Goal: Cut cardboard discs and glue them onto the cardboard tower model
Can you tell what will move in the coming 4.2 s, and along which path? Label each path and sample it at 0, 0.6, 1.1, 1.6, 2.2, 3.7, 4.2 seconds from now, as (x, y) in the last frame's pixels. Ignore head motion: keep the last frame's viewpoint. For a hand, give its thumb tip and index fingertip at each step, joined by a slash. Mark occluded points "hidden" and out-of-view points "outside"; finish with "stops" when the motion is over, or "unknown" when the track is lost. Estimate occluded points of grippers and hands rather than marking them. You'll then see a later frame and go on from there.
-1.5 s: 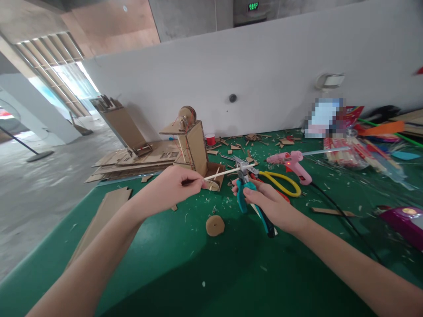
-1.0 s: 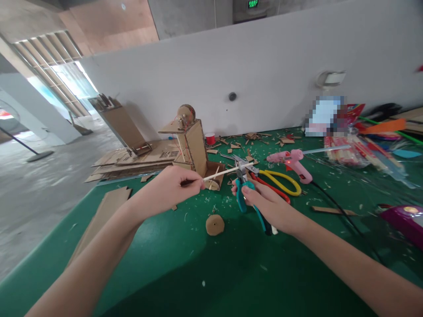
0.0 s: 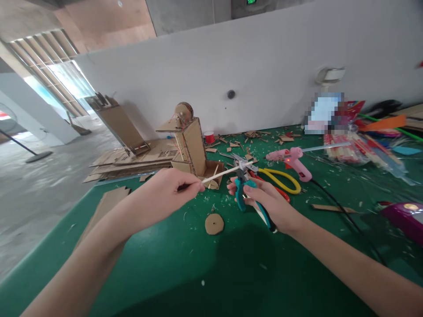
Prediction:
teal-handled cutting pliers: (247, 190) (246, 190) (243, 187) (233, 209) (222, 229) (248, 187) (250, 193)
long thin wooden stick: (223, 173) (224, 177) (205, 179) (184, 183) (188, 164) (166, 187) (157, 188)
right hand: (242, 184)/(233, 185) (242, 184)/(235, 186) (238, 188)/(234, 192) (222, 191)/(222, 207) (215, 205)/(210, 220) (236, 177)/(235, 180) (236, 185)/(237, 189)

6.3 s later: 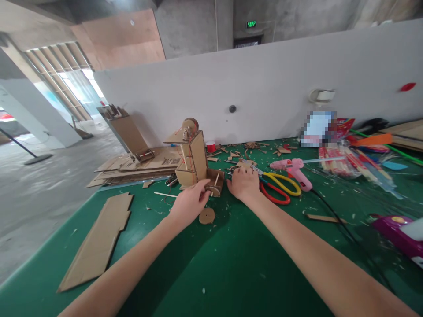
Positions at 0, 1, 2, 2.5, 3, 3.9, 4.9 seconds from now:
teal-handled cutting pliers: (230, 176) (242, 179) stops
left hand: (208, 192)/(210, 184) (208, 194)/(209, 197) (207, 195)/(210, 194) (206, 195)/(205, 203) (206, 188)/(205, 200) (208, 195)/(209, 190) (208, 197)/(208, 196)
right hand: (229, 180)/(236, 172) (215, 189)/(209, 189) (214, 190)/(209, 189) (215, 190)/(208, 190) (214, 190)/(207, 191) (214, 194)/(211, 197) (216, 194)/(210, 191)

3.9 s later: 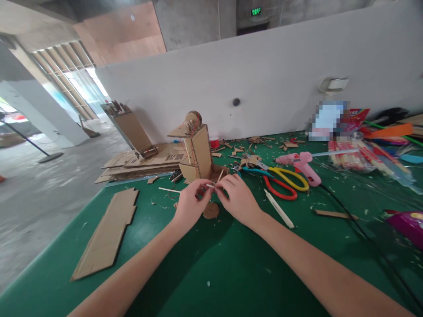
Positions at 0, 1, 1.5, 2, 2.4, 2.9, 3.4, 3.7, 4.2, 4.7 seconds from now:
short wooden stick piece: (211, 186) (213, 184) (214, 184) (226, 210) (229, 212) stops
pink hot glue gun: (299, 160) (299, 160) (299, 160) (299, 160) (298, 157) (263, 190) (245, 200) stops
left hand: (211, 189)/(212, 185) (211, 191)/(211, 191) (212, 189)/(214, 190) (222, 211)/(224, 213) (205, 190)/(209, 178) (219, 183)/(219, 173) (218, 184)/(223, 179) stops
right hand: (217, 189)/(214, 192) (219, 188)/(213, 186) (220, 189)/(213, 187) (279, 184)/(307, 186) (292, 160)/(304, 171) (264, 193)/(264, 193) (252, 201)/(251, 204) (252, 200)/(252, 203) (255, 203)/(250, 204) (257, 202)/(253, 204)

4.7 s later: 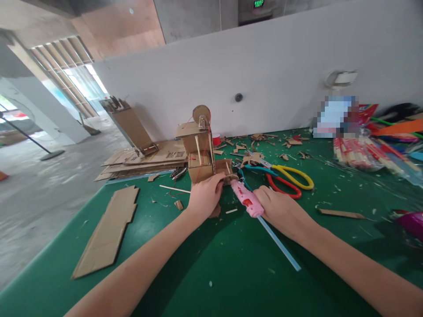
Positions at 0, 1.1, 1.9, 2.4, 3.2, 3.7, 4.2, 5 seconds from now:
cardboard tower model: (200, 151) (202, 150) (202, 150) (201, 150) (202, 147) (201, 146) (199, 144) (193, 144)
pink hot glue gun: (248, 199) (260, 189) (258, 186) (259, 187) (262, 188) (262, 195) (259, 197) (257, 193)
left hand: (220, 183)/(224, 177) (223, 184)/(223, 172) (221, 181)/(221, 173) (221, 180)/(219, 173) (220, 175)/(219, 175) (219, 172)/(222, 175) (222, 168)/(224, 173) (221, 164)/(222, 171)
right hand: (260, 201)/(256, 203) (258, 195)/(265, 199) (257, 191)/(263, 196) (257, 191)/(266, 198) (260, 194)/(265, 198) (260, 201)/(260, 198) (267, 197)/(263, 196) (266, 195)/(263, 193)

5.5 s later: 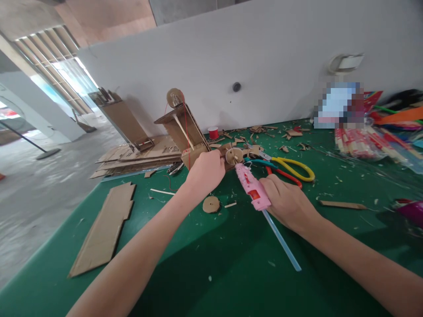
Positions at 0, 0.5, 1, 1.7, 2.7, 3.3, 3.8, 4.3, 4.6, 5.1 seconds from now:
cardboard tower model: (188, 137) (188, 136) (188, 135) (188, 135) (190, 135) (191, 135) (198, 136) (198, 139) (198, 139) (195, 136)
pink hot glue gun: (253, 187) (255, 187) (255, 187) (258, 187) (260, 193) (262, 189) (278, 179) (280, 178) (277, 183) (274, 191)
left hand: (221, 158)/(220, 165) (220, 159)/(220, 165) (220, 158)/(220, 166) (220, 159)/(221, 167) (220, 161)/(221, 169) (219, 163)/(220, 169) (221, 168)/(221, 173) (223, 174)/(221, 179) (221, 175)/(219, 179) (220, 167)/(220, 171)
right hand: (264, 188)/(260, 187) (265, 189)/(260, 186) (267, 188)/(259, 183) (268, 189)/(262, 182) (266, 193)/(263, 189) (269, 191)/(263, 188) (269, 187)/(274, 195) (275, 187)/(281, 194) (271, 191)/(284, 201) (268, 196)/(270, 191)

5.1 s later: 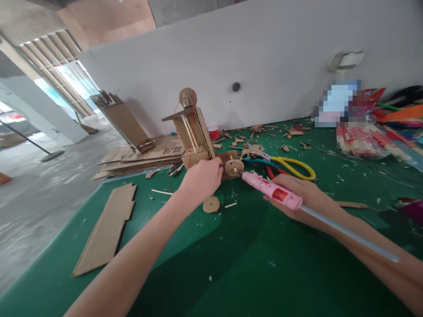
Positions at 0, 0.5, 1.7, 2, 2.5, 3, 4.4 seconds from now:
pink hot glue gun: (274, 191) (269, 191) (281, 180) (281, 185) (280, 182) (279, 185) (266, 201)
right hand: (268, 196)/(270, 191) (266, 196)/(266, 190) (272, 188)/(279, 196) (271, 192)/(283, 200) (272, 191)/(282, 197) (272, 192)/(283, 198) (273, 198)/(264, 195)

